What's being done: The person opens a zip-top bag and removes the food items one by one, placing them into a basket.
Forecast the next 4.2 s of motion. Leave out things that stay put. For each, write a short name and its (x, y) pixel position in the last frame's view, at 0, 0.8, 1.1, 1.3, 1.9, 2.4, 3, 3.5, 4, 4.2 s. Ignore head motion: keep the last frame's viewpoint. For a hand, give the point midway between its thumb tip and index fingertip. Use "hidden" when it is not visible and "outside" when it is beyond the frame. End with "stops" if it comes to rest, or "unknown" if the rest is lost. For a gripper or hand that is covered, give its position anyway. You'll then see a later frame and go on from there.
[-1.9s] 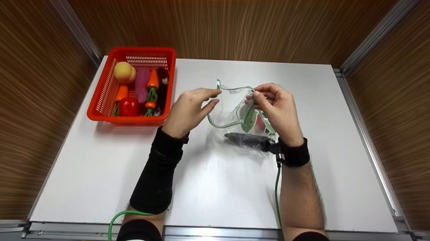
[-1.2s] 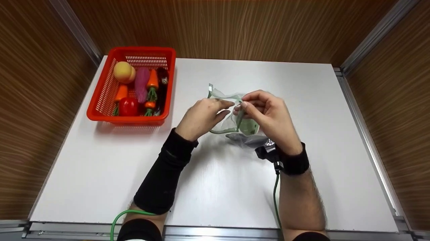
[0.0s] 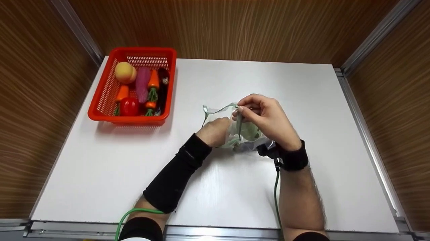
clear zip-top bag with green cartoon print: (243, 131) (245, 131) (246, 131) (246, 130) (247, 127) (249, 125) (249, 122) (251, 121) (250, 120) hidden
long dark purple eggplant: hidden hidden hidden hidden hidden hidden (238, 115) (237, 106) (217, 89) hidden
left hand: (234, 133) (240, 136) (237, 132) (235, 131) (233, 127) (232, 122) (232, 110) (219, 96) (193, 82) unknown
right hand: (241, 108) (241, 107) (243, 106) (244, 105) (250, 102) (254, 99) (262, 94) (270, 89) (272, 88) unknown

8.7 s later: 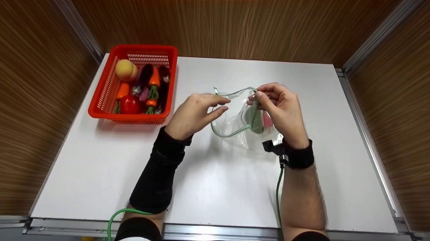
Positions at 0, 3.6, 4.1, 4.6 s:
clear zip-top bag with green cartoon print: (247, 121) (235, 135) (236, 131) (244, 120)
red apple: (267, 122) hidden (247, 131) (222, 116)
right hand: (259, 92) (258, 119) (265, 114) (279, 104)

